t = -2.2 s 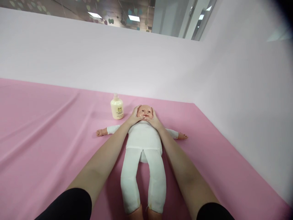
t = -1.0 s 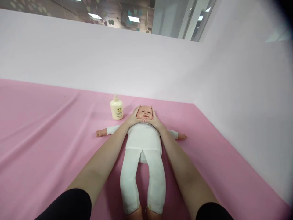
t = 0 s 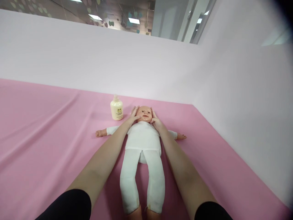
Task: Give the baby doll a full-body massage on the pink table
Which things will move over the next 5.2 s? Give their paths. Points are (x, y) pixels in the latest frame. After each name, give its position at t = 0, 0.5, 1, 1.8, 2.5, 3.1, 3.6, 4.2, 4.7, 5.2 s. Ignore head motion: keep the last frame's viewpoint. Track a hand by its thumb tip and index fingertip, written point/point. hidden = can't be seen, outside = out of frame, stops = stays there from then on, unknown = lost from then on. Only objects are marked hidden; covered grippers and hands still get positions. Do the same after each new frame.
left hand: (142, 116)/(140, 106) (144, 123)/(137, 106) (142, 120)/(139, 106) (143, 122)/(138, 106) (138, 122)/(138, 107) (141, 122)/(138, 107) (137, 122)/(139, 107) (138, 123)/(139, 107) unknown
right hand: (151, 122)/(151, 108) (145, 123)/(152, 108) (150, 122)/(151, 108) (145, 123)/(152, 108) (149, 123)/(151, 108) (145, 123)/(152, 108) (150, 123)/(151, 109) (148, 124)/(151, 108) (147, 125)/(151, 109) (144, 120)/(152, 108)

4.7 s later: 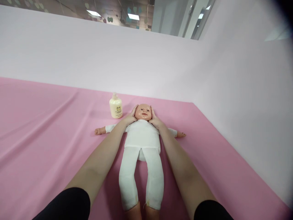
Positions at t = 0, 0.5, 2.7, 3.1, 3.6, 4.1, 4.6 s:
right hand: (146, 123)/(151, 107) (144, 118)/(151, 106) (147, 121)/(151, 107) (148, 121)/(151, 107) (149, 118)/(150, 106) (151, 110)/(150, 106) (151, 111)/(150, 106)

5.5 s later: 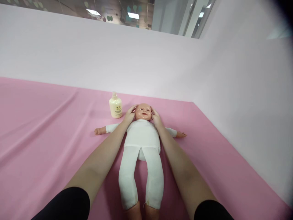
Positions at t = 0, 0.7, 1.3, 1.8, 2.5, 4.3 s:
left hand: (137, 114)/(139, 105) (139, 110)/(139, 104) (139, 108)/(142, 104) (122, 95)/(123, 88) (116, 98)/(120, 91) (156, 136)/(158, 130)
right hand: (149, 114)/(149, 106) (151, 109)/(150, 105) (153, 109)/(150, 104) (153, 108)/(148, 107) unknown

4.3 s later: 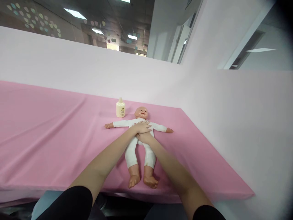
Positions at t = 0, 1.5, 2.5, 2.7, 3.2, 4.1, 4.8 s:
left hand: (151, 129)/(152, 126) (142, 131)/(135, 124) (144, 136)/(149, 135) (143, 133)/(148, 135) (140, 129)/(145, 127) (134, 123)/(136, 121) (141, 131)/(143, 126)
right hand: (135, 132)/(132, 124) (146, 133)/(150, 129) (138, 127)/(132, 126) (139, 125)/(135, 123) (143, 124)/(145, 120) (135, 134)/(133, 128) (140, 127)/(136, 126)

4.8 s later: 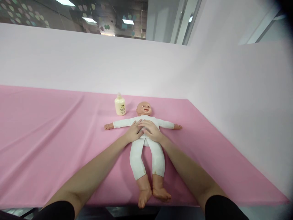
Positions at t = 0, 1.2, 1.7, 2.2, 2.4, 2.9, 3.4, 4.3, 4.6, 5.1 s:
left hand: (144, 131)/(147, 124) (141, 124)/(142, 118) (141, 125)/(141, 118) (146, 135)/(148, 138) (146, 131)/(147, 137) (142, 125)/(144, 130) (139, 123)/(143, 120) (129, 122)/(129, 119) (126, 121)/(124, 121) (138, 126)/(140, 119)
right hand: (143, 128)/(138, 126) (138, 133)/(141, 122) (143, 127)/(146, 137) (142, 126)/(137, 124) (144, 124)/(140, 120) (146, 127)/(148, 119) (140, 130)/(136, 134) (161, 121)/(162, 121) (164, 121)/(165, 122) (152, 122)/(152, 117)

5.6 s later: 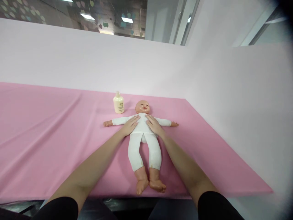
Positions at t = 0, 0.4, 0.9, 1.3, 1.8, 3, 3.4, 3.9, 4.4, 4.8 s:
left hand: (137, 122)/(140, 117) (134, 120)/(134, 117) (141, 122)/(143, 117) (135, 120)/(136, 116) (127, 120)/(127, 118) (129, 120)/(128, 118) (142, 126)/(145, 121) (162, 167)/(167, 164) (154, 135)/(157, 138) (136, 122)/(139, 118)
right hand: (147, 120)/(145, 115) (152, 119)/(152, 117) (144, 122)/(142, 116) (150, 119)/(149, 116) (161, 120)/(163, 121) (143, 123)/(140, 117) (149, 119)/(148, 115) (150, 118)/(148, 114) (150, 119)/(148, 114) (137, 130)/(139, 121)

